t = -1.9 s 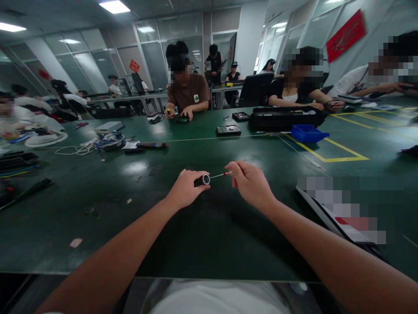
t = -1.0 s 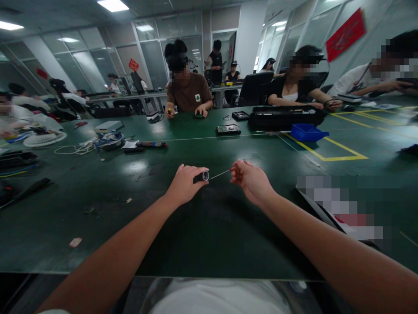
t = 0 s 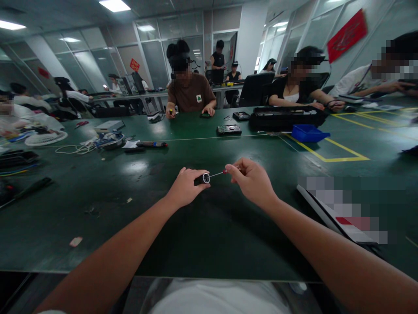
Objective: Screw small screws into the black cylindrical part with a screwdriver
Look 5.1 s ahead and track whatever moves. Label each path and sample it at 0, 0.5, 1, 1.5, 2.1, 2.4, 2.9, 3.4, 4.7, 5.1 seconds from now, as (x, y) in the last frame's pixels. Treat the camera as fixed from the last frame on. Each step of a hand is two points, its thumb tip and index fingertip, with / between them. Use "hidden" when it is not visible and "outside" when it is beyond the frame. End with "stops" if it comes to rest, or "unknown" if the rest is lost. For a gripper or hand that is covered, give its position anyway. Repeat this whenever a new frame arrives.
right hand: (227, 166)/(230, 173) (227, 169)/(222, 166) (228, 168)/(227, 165) (235, 159)/(233, 164) (230, 162)/(227, 167) (230, 161)/(228, 167) (225, 165)/(235, 185) (223, 172)/(223, 174) (236, 156)/(234, 164) (228, 162)/(231, 172)

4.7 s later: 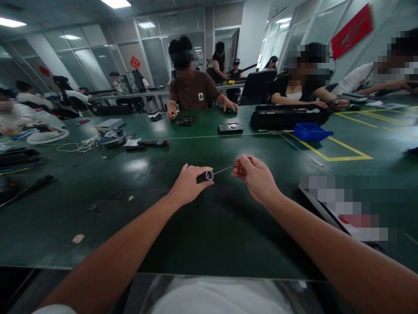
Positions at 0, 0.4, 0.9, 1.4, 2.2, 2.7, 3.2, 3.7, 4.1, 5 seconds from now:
right hand: (239, 154)/(237, 162) (231, 160)/(233, 170) (229, 167)/(227, 169) (232, 166)/(228, 168) (235, 160)/(233, 168) (236, 159)/(233, 166) (232, 165)/(227, 167) (241, 155)/(238, 163) (240, 156)/(237, 162) (237, 160)/(235, 165)

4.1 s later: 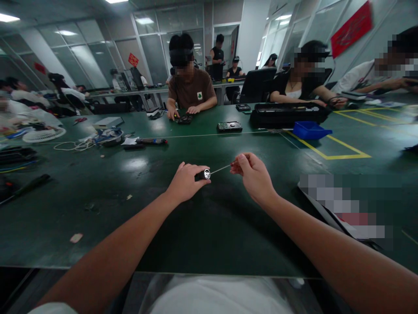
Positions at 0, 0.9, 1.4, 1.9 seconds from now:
black cylindrical part with silver rim: (203, 175) (200, 173) (204, 187) (204, 189)
left hand: (210, 181)/(210, 170) (206, 177)/(206, 167) (214, 193)/(215, 185) (213, 196)/(214, 190)

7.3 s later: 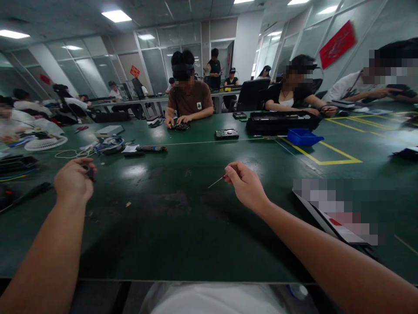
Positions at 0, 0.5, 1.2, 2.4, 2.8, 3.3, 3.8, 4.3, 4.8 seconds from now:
black cylindrical part with silver rim: (89, 174) (193, 180) (199, 184) stops
left hand: (87, 168)/(85, 164) (193, 176)/(199, 171) (202, 189)/(206, 177) (202, 188)/(205, 176) (203, 189)/(206, 177) stops
right hand: (226, 167)/(224, 172) (226, 168)/(224, 167) (223, 172)/(221, 170) (227, 173)/(220, 168) (223, 174)/(222, 171) (227, 167)/(225, 170) (227, 165)/(225, 169) (221, 171)/(232, 185) (224, 170)/(222, 178)

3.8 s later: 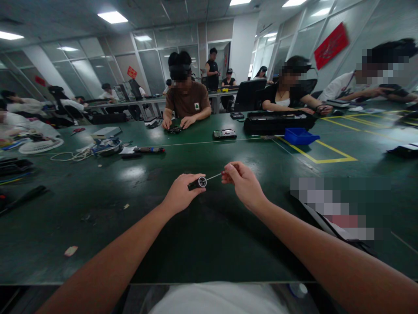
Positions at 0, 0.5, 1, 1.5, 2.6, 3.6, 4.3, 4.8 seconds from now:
right hand: (226, 165)/(224, 169) (219, 171)/(231, 185) (223, 170)/(221, 179) (225, 171)/(219, 173) (231, 162)/(228, 169) (221, 177)/(218, 178) (224, 173)/(217, 174) (231, 162)/(230, 169)

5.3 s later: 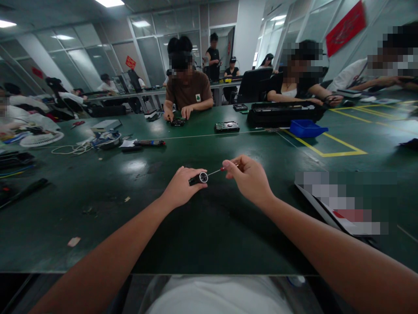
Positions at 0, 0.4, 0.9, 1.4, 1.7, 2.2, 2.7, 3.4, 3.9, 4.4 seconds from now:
right hand: (223, 161)/(226, 169) (224, 168)/(223, 169) (226, 164)/(222, 168) (234, 155)/(232, 163) (230, 157)/(228, 162) (227, 159)/(226, 165) (223, 163)/(226, 170) (225, 165)/(221, 166) (224, 164)/(223, 163) (230, 156)/(228, 162)

